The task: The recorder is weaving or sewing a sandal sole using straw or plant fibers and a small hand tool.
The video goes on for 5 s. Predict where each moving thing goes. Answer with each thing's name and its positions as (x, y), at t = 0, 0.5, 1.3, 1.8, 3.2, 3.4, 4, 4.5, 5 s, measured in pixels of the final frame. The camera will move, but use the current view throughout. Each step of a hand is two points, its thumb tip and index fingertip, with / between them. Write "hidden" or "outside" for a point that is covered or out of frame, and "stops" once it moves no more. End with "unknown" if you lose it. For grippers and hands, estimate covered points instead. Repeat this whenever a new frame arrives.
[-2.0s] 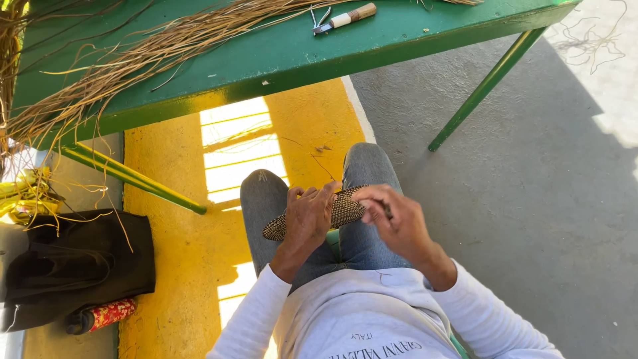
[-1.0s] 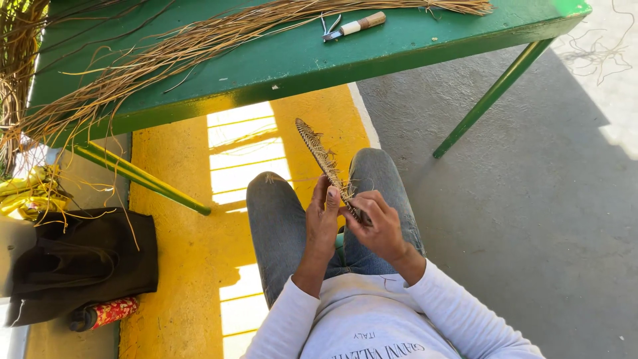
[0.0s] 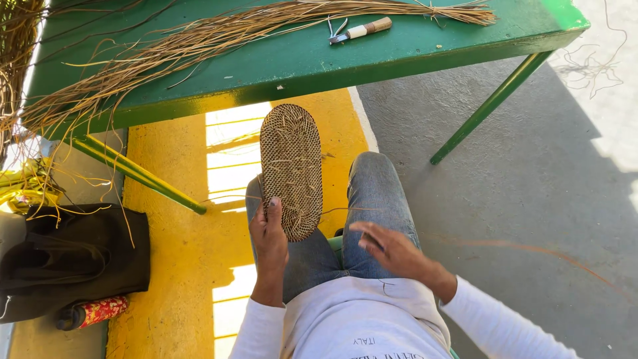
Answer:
oval woven straw sole: (291, 172) (317, 187) (339, 197) (370, 198) (381, 193) stops
wooden-handled knife with white tape: (362, 31) (362, 31) (366, 42) (409, 176) (388, 225) (391, 224) (402, 219) (432, 201) (393, 225)
awl with blue-taped handle: (371, 240) (376, 157) (385, 17) (385, 17) hidden hidden hidden hidden hidden
left hand: (273, 201)/(282, 193) (295, 211)/(302, 218) (319, 218)/(320, 215) (357, 218)/(350, 204) (371, 230)/(367, 206) stops
right hand: (361, 246)/(353, 226) (380, 21)/(376, 10) (366, 49)/(371, 38) (409, 183)/(405, 172) (376, 232)/(391, 197) (379, 231)/(390, 197) (389, 227)/(391, 198) (418, 204)/(426, 175) (380, 234)/(386, 202)

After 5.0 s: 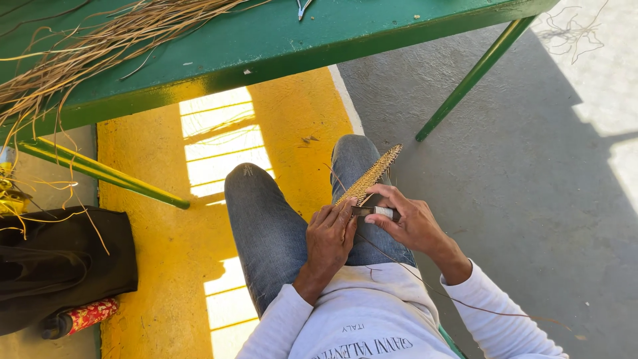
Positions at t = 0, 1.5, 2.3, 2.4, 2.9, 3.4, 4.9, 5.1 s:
oval woven straw sole: (366, 182) (363, 183) (345, 187) (350, 184) (354, 182) (352, 179) (341, 167) (322, 151)
wooden-handled knife with white tape: (381, 212) (383, 207) (443, 158) (423, 178) (379, 206) (372, 209) (405, 178) (391, 196)
left hand: (356, 220)/(353, 199) (354, 219)/(350, 199) (335, 222)/(331, 203) (340, 219)/(336, 200) (349, 217)/(346, 197) (348, 214)/(341, 199) (314, 188)/(315, 183) (295, 175)/(301, 170)
right hand: (368, 222)/(372, 189) (372, 216)/(372, 185) (435, 163)/(428, 143) (410, 180)/(412, 146) (365, 212)/(368, 189) (358, 216)/(362, 188) (399, 181)/(398, 176) (380, 199)/(379, 187)

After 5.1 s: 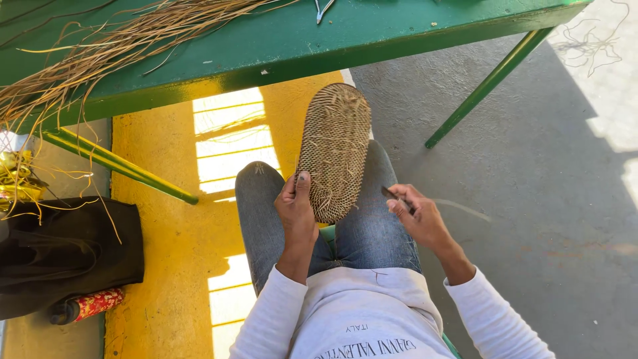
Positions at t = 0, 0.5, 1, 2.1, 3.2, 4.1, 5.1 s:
oval woven straw sole: (333, 153) (307, 149) (300, 144) (307, 159) (248, 169) (285, 184) (286, 165)
wooden-handled knife with white tape: (400, 200) (365, 192) (369, 165) (375, 187) (429, 143) (365, 41) (349, 17)
left hand: (305, 175)/(312, 171) (296, 182)/(296, 169) (301, 189)/(302, 178) (316, 213)/(313, 206) (261, 222)/(259, 215) (288, 229)/(287, 219) (293, 203)/(290, 194)
right hand: (388, 204)/(388, 191) (353, 191)/(349, 170) (375, 174)/(364, 150) (368, 189)/(369, 170) (426, 148)/(420, 130) (316, 1)/(335, 23) (322, 220)/(306, 177)

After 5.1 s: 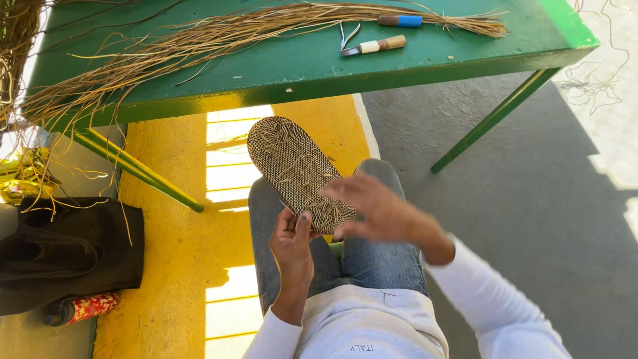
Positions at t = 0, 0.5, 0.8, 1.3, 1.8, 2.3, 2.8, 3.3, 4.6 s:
oval woven straw sole: (301, 176) (327, 203) (330, 215) (329, 214) (327, 211) (329, 212) (329, 213) stops
left hand: (305, 213)/(303, 204) (323, 208)/(320, 196) (342, 208)/(341, 199) (343, 206)/(342, 200) (342, 200)/(340, 195) (346, 202)/(343, 200) (346, 204)/(343, 199) (346, 204)/(343, 200) (347, 208)/(343, 204)
right hand: (335, 231)/(323, 188) (373, 207)/(366, 194) (373, 213)/(365, 201) (355, 200)/(356, 197) (360, 166)/(362, 154) (359, 176)/(357, 173) (356, 181)/(353, 181) (350, 194)/(349, 198) (364, 215)/(363, 211)

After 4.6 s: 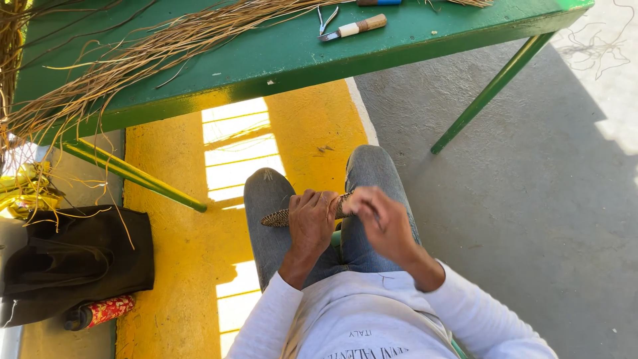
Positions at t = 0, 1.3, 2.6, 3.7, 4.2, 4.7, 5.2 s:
right hand: (353, 205)/(352, 202) (343, 186)/(341, 184) (340, 196)/(341, 199) (350, 183)/(347, 180) (341, 205)/(340, 199) (342, 217)/(342, 209) (351, 230)/(350, 215)

